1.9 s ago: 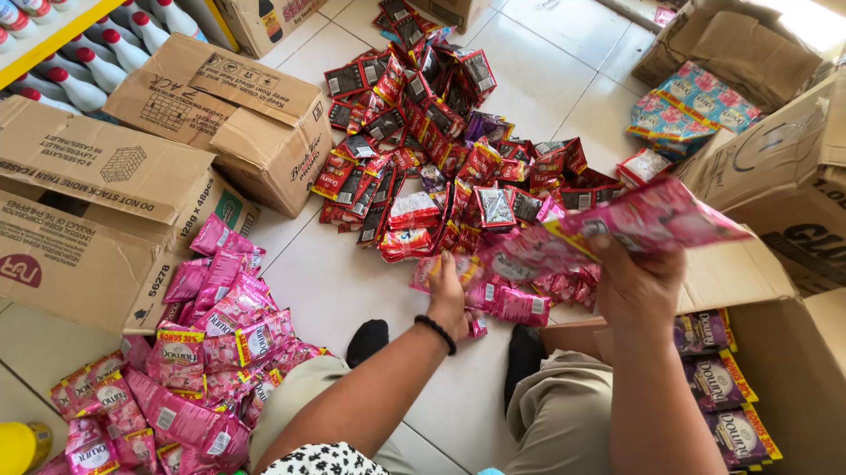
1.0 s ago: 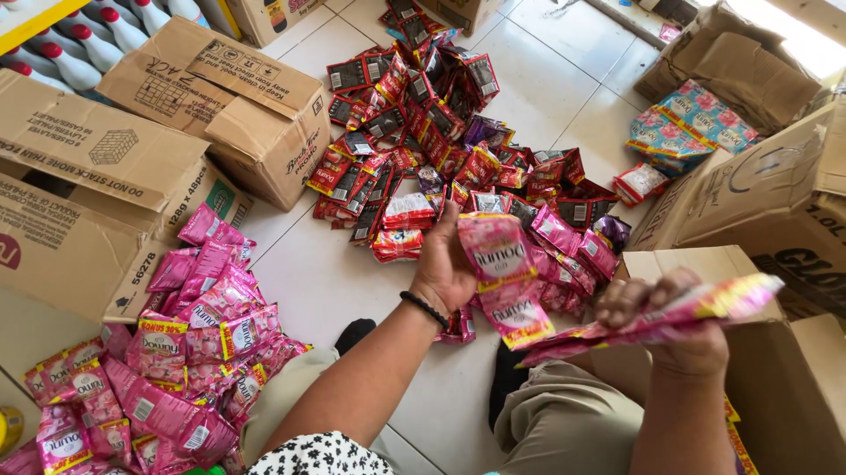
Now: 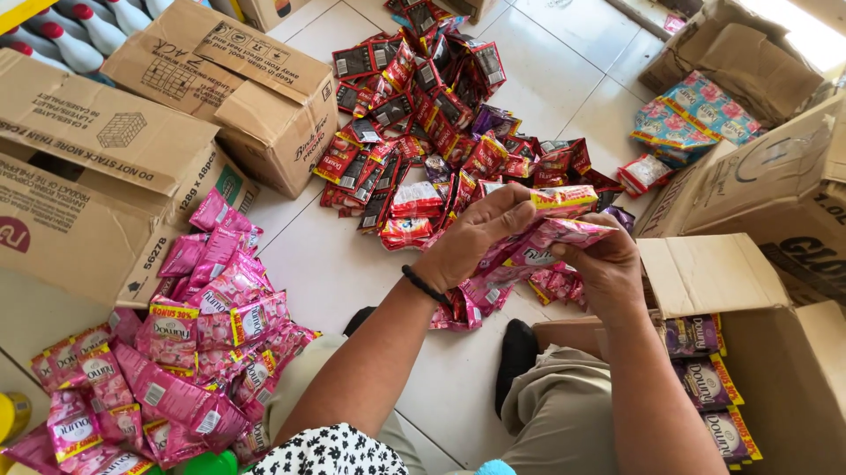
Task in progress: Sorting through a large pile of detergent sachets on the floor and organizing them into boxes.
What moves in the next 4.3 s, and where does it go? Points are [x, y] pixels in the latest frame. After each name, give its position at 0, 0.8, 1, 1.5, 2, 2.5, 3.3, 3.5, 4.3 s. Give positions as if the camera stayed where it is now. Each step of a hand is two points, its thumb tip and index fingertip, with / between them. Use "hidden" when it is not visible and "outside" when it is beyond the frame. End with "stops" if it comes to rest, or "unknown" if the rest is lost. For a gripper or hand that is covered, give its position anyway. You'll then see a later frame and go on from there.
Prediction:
bundle of pink Downy sachet strips: [542, 235] [539, 238] [542, 237] [572, 262] [694, 314] [595, 306] [534, 253] [544, 265] [557, 290]
left hand: [528, 207]/[544, 209] [542, 248]/[530, 206] [538, 233]/[525, 216] [503, 206]/[504, 217] [497, 248]/[523, 262] [465, 164]/[507, 162] [519, 198]/[559, 226] [518, 222]/[526, 211] [581, 312]/[568, 278]
right hand: [560, 249]/[574, 224] [553, 240]/[568, 224] [555, 237]/[570, 228] [619, 226]/[640, 224] outside [678, 288]/[695, 268] [547, 283]/[556, 264] [562, 283]/[575, 266] [612, 244]/[610, 248]

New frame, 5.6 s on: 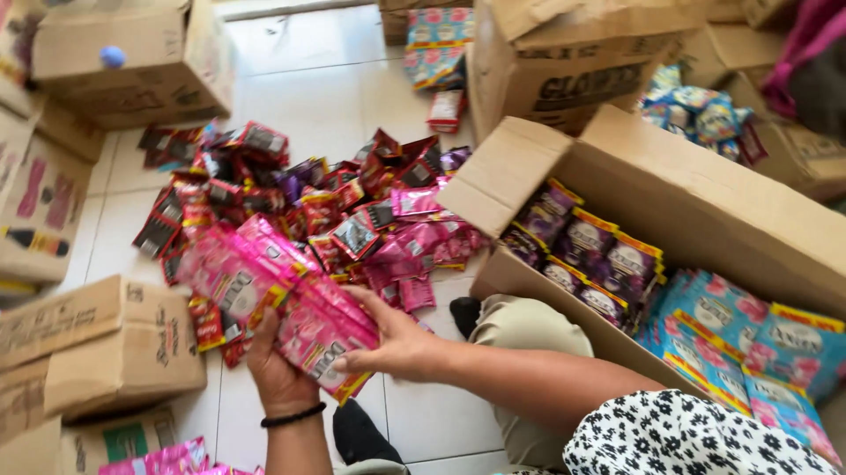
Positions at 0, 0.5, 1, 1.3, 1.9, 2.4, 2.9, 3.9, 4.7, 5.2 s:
bundle of pink Downy sachet strips: [280, 303] [490, 291] [677, 325] [649, 328] [642, 317] [632, 296] [618, 280] [571, 294] stops
bundle of pink Downy sachet strips: hidden hidden [377, 326] [377, 326] [377, 326] [377, 326] [377, 326] [376, 298] [374, 278] [366, 281]
left hand: [271, 310]/[271, 283] [461, 288]/[461, 264] [684, 324]/[676, 290] [643, 333]/[637, 301] [622, 326]/[624, 287] [598, 359]/[594, 342] [605, 344]/[613, 333] [379, 313]/[378, 313] [361, 312]/[360, 301] [376, 327]/[376, 316]
right hand: [338, 366]/[335, 289] [545, 389]/[523, 310] [674, 368]/[660, 345] [640, 366]/[641, 345] [627, 366]/[618, 355] [624, 315]/[636, 273] [598, 321]/[609, 278] [327, 262]/[326, 260] [356, 258]/[359, 261] [322, 260]/[324, 266]

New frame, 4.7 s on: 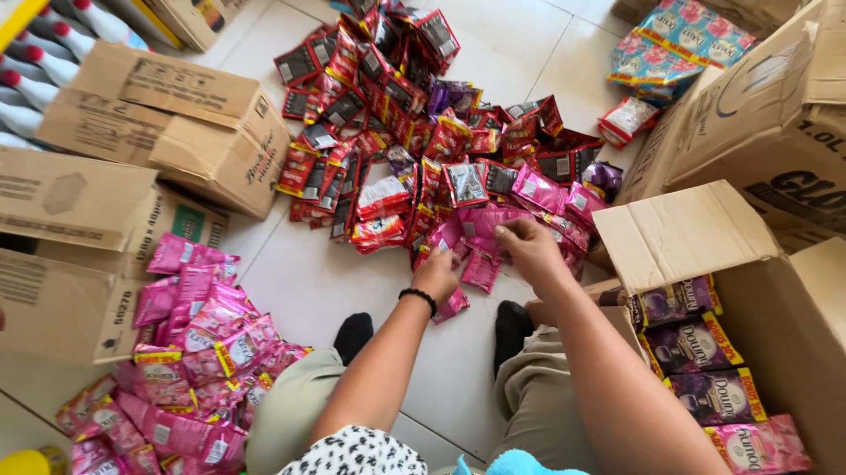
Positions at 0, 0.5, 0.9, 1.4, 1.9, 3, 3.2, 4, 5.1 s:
bundle of pink Downy sachet strips: [465, 240] [468, 245] [503, 219] [491, 217] [491, 215] [521, 209] [481, 232] [468, 268] [487, 231]
left hand: [450, 273]/[455, 262] [494, 321]/[502, 310] [462, 232]/[447, 216] [463, 223]/[460, 208] [437, 214]/[429, 215] [264, 150]/[250, 122] [236, 169]/[180, 149] [253, 169]/[256, 153] [420, 199]/[426, 224]
right hand: [497, 228]/[494, 232] [475, 214]/[468, 218] [503, 220]/[504, 192] [489, 237]/[484, 218] [464, 245]/[467, 244] [639, 347]/[603, 298] [570, 322]/[554, 314] [560, 325]/[555, 322] [446, 271]/[466, 220]

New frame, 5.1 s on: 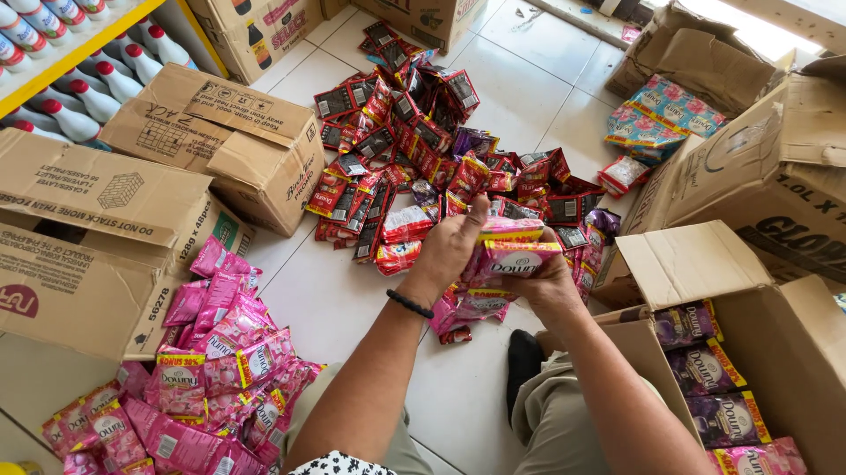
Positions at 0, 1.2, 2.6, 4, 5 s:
bundle of pink Downy sachet strips: [509, 261] [549, 264] [529, 292] [534, 283] [459, 207]
left hand: [483, 211]/[475, 239] [466, 219]/[465, 260] [465, 210]/[459, 159] [461, 204]/[502, 213] [451, 210]/[457, 190]
right hand: [494, 278]/[513, 235] [607, 227]/[622, 221] [607, 276]/[607, 249] [596, 246]/[601, 232] [546, 245]/[493, 235]

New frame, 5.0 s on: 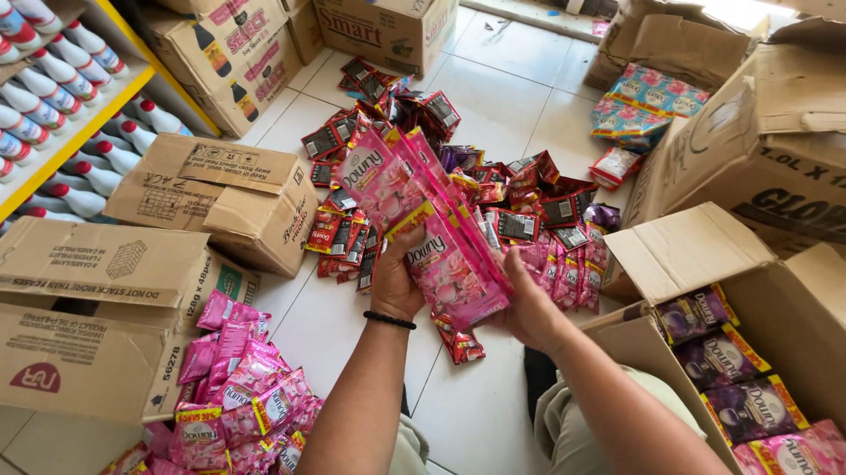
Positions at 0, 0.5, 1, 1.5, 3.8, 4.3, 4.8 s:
bundle of pink Downy sachet strips: [423, 227] [407, 233] [523, 277] [751, 396] [750, 404] stops
left hand: [418, 230]/[424, 209] [415, 238]/[416, 216] [514, 291]/[526, 279] [792, 406]/[791, 378] unknown
right hand: [515, 249]/[467, 246] [471, 275]/[462, 249] [576, 376]/[569, 323] outside/[767, 437] outside outside [518, 297]/[516, 290]

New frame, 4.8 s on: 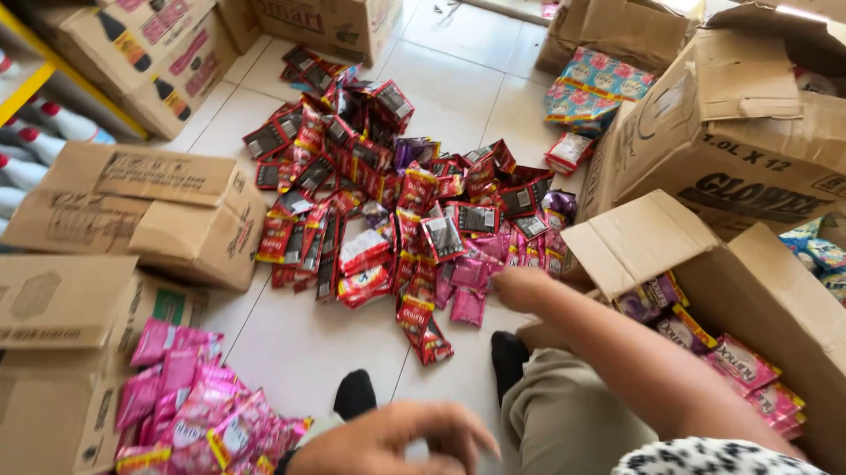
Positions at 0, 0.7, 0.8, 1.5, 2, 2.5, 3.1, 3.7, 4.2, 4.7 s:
long strip of pink Downy sachets: [471, 284] [464, 302] [450, 301] [442, 253] [454, 289] [433, 299] [453, 307] [457, 288] [430, 277] [433, 284]
left hand: [460, 439]/[478, 409] [441, 325]/[440, 321] [437, 315]/[435, 309] [449, 258]/[442, 249] [435, 254]/[454, 258] [407, 270]/[397, 218] [450, 303]/[447, 228] [437, 301]/[441, 247] [375, 259]/[378, 241] [417, 260]/[420, 243]
right hand: [503, 297]/[500, 289] [463, 291]/[467, 282] [449, 292]/[452, 282] [450, 242]/[454, 231] [480, 291]/[475, 273] [458, 287]/[446, 309] [457, 267]/[435, 270] [489, 226]/[473, 228] [495, 280]/[500, 267] [425, 304]/[422, 273]

